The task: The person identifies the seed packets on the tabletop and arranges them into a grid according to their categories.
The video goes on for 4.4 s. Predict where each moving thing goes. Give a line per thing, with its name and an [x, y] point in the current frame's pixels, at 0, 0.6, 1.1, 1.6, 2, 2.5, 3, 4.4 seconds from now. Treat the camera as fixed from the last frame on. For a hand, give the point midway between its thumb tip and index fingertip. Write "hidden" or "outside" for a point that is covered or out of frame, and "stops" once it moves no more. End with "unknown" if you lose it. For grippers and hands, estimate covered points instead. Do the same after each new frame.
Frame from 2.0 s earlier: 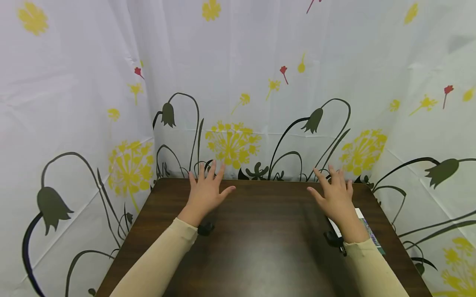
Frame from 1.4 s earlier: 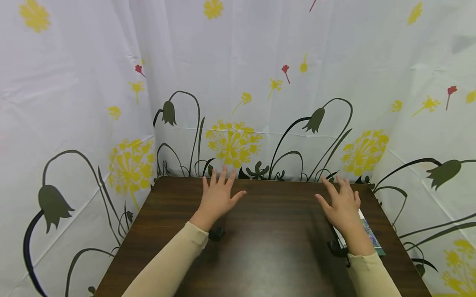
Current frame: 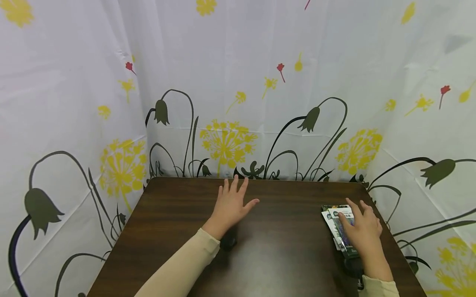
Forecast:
left hand: [244, 188] [259, 189] [274, 193] [290, 199] [302, 204] [316, 219] [325, 227] [325, 237]
right hand: [332, 205] [340, 210] [343, 212] [345, 218] [346, 220] [347, 224] [348, 227] [349, 232]

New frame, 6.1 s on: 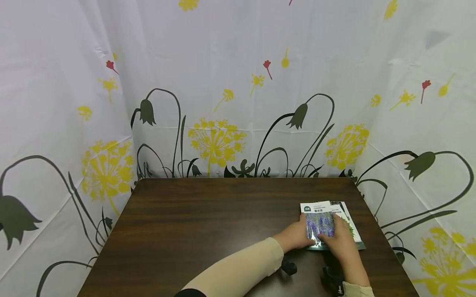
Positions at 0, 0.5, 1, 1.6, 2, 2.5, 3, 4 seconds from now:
purple lavender seed packet: [318, 225] [309, 226] [298, 224] [289, 223] [286, 222] [279, 221] [271, 219] [259, 217]
right hand: [316, 222] [304, 225] [291, 227] [280, 228] [279, 228] [275, 227] [268, 227] [256, 222]

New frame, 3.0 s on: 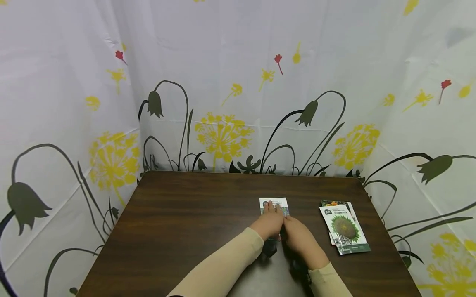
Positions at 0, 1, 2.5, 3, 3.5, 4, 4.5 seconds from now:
purple lavender seed packet: [275, 217] [263, 214] [247, 206] [240, 203] [234, 202] [231, 201] [230, 200]
left hand: [270, 222] [255, 215] [243, 208] [238, 203] [231, 204] [228, 202] [226, 201]
right hand: [272, 225] [260, 218] [242, 211] [235, 206] [228, 207] [223, 207] [222, 208]

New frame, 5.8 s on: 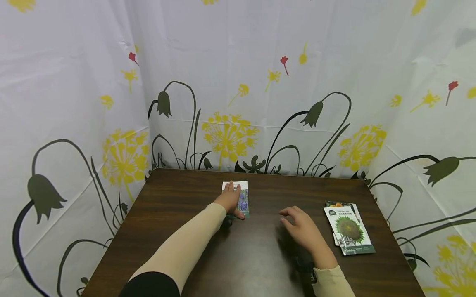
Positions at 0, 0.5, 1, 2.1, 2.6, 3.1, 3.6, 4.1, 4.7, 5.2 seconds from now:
green sunflower seed packet: [349, 229] [349, 229] [347, 229] [346, 229] [347, 229] [348, 229] [351, 229] [347, 227] [332, 225] [322, 225]
right hand: [269, 216] [305, 217] [335, 221] [343, 229] [339, 234] [339, 233] [340, 231] [340, 228] [327, 227] [313, 228]

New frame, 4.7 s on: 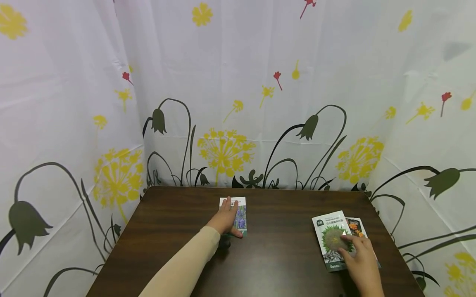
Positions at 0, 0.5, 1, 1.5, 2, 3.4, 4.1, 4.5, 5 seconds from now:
green sunflower seed packet: [334, 239] [323, 240] [321, 240] [316, 238] [306, 232] [292, 224] [283, 218] stops
right hand: [329, 242] [315, 244] [310, 244] [305, 241] [296, 236] [281, 228] [273, 222] stops

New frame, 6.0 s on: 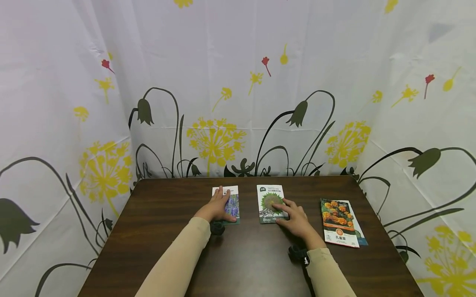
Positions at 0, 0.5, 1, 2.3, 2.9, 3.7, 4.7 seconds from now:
right hand: [265, 212] [266, 210] [270, 208] [317, 212] [328, 219] [330, 224] [331, 223]

